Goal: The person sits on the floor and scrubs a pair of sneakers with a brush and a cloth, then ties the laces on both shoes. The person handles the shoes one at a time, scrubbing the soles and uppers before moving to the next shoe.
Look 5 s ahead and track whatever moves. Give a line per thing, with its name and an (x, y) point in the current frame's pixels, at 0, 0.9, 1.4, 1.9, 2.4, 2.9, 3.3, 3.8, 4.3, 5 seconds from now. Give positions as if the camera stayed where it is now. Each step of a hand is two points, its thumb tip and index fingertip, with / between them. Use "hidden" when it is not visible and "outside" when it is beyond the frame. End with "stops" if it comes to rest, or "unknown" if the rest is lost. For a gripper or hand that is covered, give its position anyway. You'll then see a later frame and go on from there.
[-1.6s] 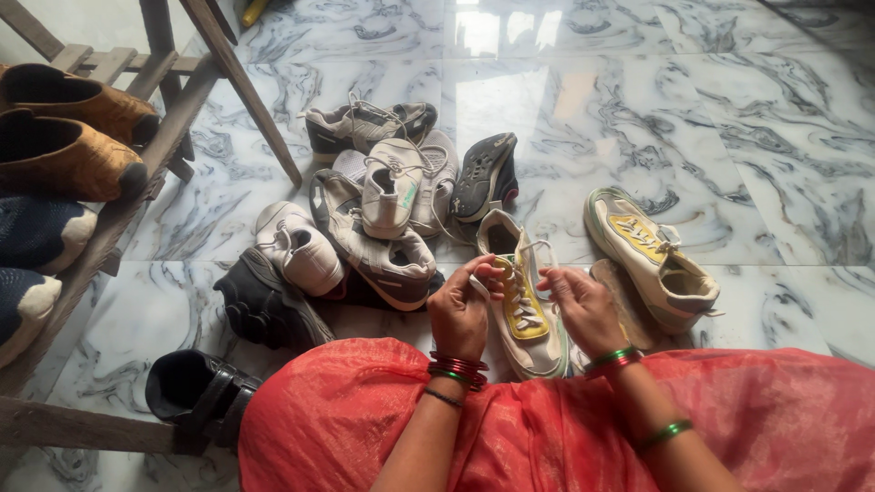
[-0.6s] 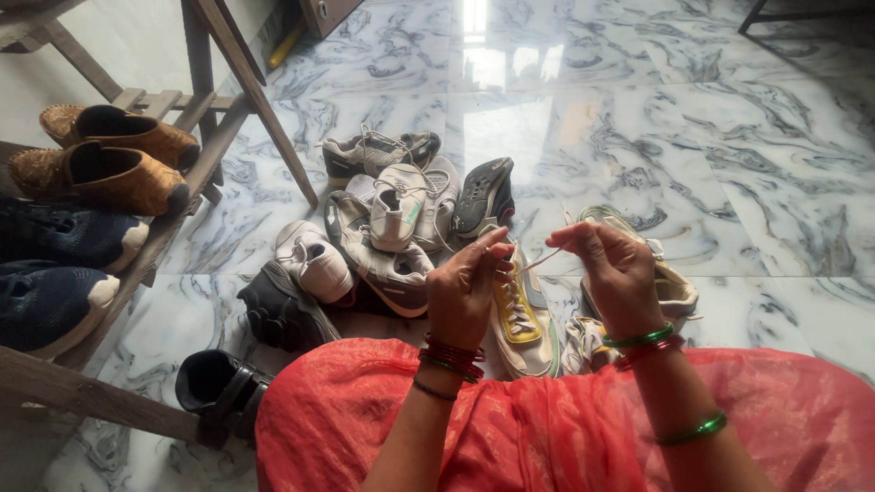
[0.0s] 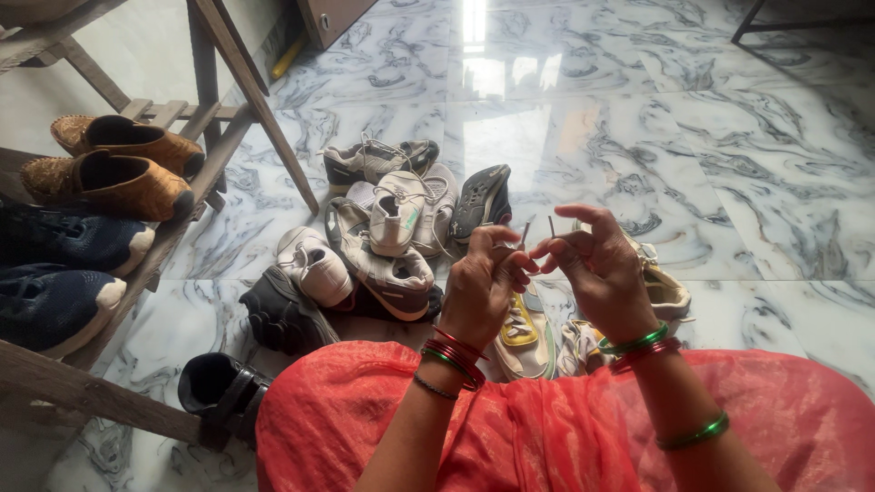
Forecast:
left hand: (516, 258)/(515, 239) (529, 248)/(520, 236) (528, 250)/(526, 238) (532, 252)/(527, 249) (523, 246)/(519, 247) (521, 240)/(515, 249) (515, 235)/(513, 247) (505, 226)/(503, 239) (471, 224)/(469, 234) (418, 229)/(417, 238)
right hand: (557, 248)/(559, 220) (539, 259)/(529, 243) (541, 251)/(529, 241) (541, 248)/(533, 239) (530, 269)/(520, 246) (538, 263)/(532, 249) (536, 268)/(525, 249) (550, 250)/(548, 241) (569, 242)/(565, 233) (612, 237)/(607, 232)

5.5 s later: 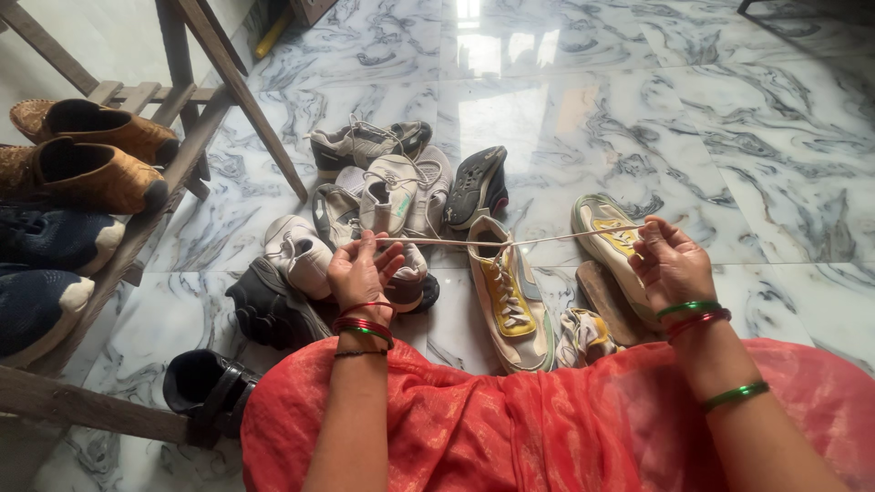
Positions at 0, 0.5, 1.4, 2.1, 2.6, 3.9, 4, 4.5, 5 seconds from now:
left hand: (366, 231)/(368, 240) (332, 242)/(337, 251) (364, 241)/(347, 244) (488, 270)/(488, 253) (492, 268)/(488, 265) (502, 265)/(490, 271) (505, 262)/(494, 269) (511, 257)/(514, 257) (524, 266)/(516, 258)
right hand: (651, 227)/(650, 222) (673, 230)/(673, 228) (661, 239)/(664, 237) (538, 274)/(537, 260) (524, 277)/(526, 270) (534, 275)/(537, 276) (532, 272)/(533, 278) (536, 256)/(521, 262) (530, 258)/(521, 258)

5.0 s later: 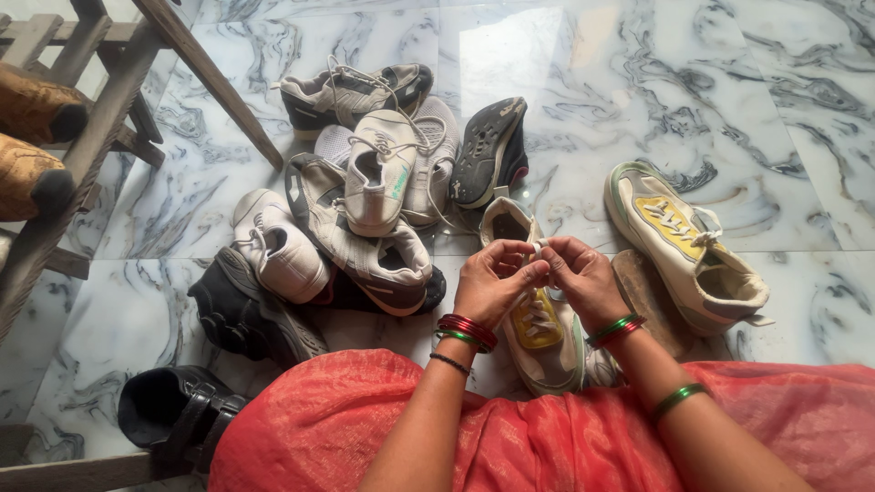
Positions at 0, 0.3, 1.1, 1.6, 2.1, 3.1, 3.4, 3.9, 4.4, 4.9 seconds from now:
left hand: (543, 267)/(532, 254) (537, 266)/(527, 253) (526, 256)/(532, 246) (535, 272)/(535, 258) (531, 270)/(526, 257) (537, 266)/(528, 260) (531, 261)/(522, 260) (528, 257)/(516, 261) (524, 255)/(512, 264) (525, 257)/(511, 266)
right hand: (548, 254)/(537, 252) (543, 256)/(532, 250) (548, 255)/(534, 242) (544, 266)/(533, 253) (547, 271)/(530, 259) (541, 263)/(539, 259) (536, 268)/(526, 267) (539, 282)/(532, 265) (531, 283)/(531, 275) (538, 280)/(536, 272)

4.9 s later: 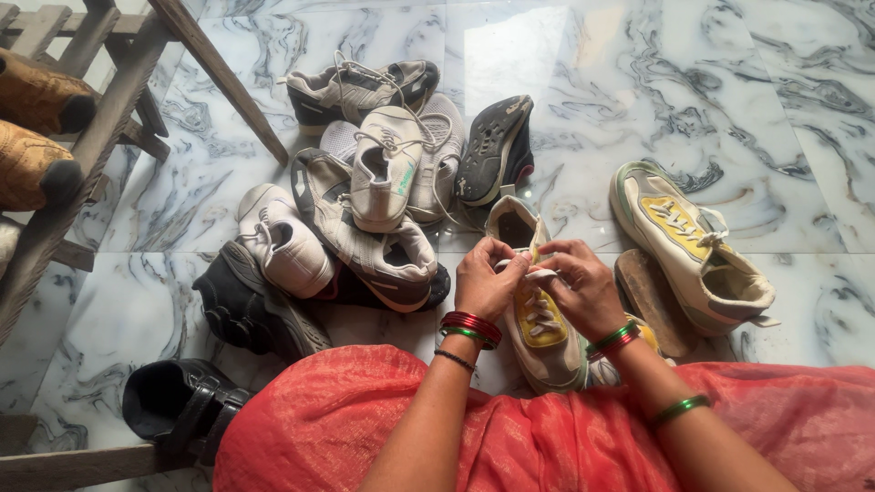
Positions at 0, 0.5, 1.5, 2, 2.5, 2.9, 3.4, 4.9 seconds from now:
left hand: (527, 254)/(513, 263) (525, 256)/(512, 263) (519, 253)/(508, 261) (523, 254)/(512, 262) (509, 243)/(499, 252) (485, 240)/(475, 250) (470, 241)/(460, 251) (479, 229)/(476, 239)
right hand: (540, 277)/(538, 268) (593, 242)/(559, 233) (550, 266)/(555, 282) (532, 283)/(534, 274) (550, 282)/(553, 280) (558, 285)/(562, 285) (562, 288)/(568, 289) (556, 272)/(563, 262)

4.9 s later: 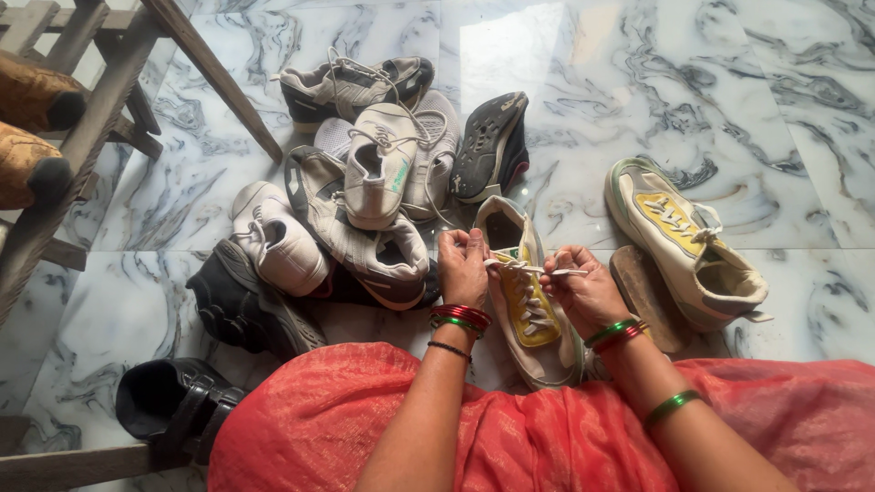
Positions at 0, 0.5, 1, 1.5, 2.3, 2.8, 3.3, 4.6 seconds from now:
white and yellow sneaker: (529, 295) (528, 293) (522, 290) (518, 286) (503, 263) (416, 211) (312, 210) (289, 231)
left hand: (476, 228)/(473, 238) (473, 232)/(468, 241) (464, 250)/(463, 258) (486, 270)/(483, 293) (505, 277)/(479, 259) (407, 234)/(386, 221) (304, 229)/(295, 222) (304, 240)/(270, 236)
right hand: (554, 271)/(561, 260) (554, 268)/(560, 260) (558, 267)/(559, 266) (548, 285)/(553, 284) (553, 278)/(543, 260) (552, 272)/(539, 265) (539, 282)/(529, 276) (558, 315)/(569, 312)

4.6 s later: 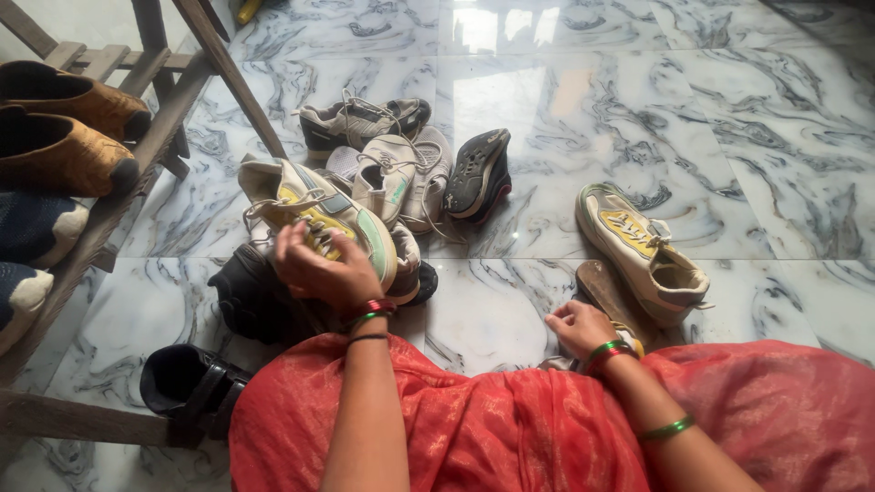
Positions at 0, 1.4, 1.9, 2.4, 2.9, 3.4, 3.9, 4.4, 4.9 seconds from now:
white and yellow sneaker: (640, 251) (641, 220) (551, 275) (532, 301) (528, 305) (525, 307) (524, 300) stops
left hand: (333, 234)/(305, 228) (480, 264)/(477, 251) (490, 263)/(487, 247) (525, 305)/(532, 287) (527, 291)/(524, 283) (525, 288)/(529, 278) (501, 258)/(495, 244) (486, 250)/(474, 237) (461, 235)/(459, 229)
right hand: (549, 318)/(559, 317) (654, 251)/(664, 241) (590, 266)/(577, 262) (573, 289)/(557, 279) (554, 297)/(542, 276) (539, 296)/(541, 284) (557, 274)/(558, 270) (577, 259)/(574, 257) (599, 253)/(597, 243)

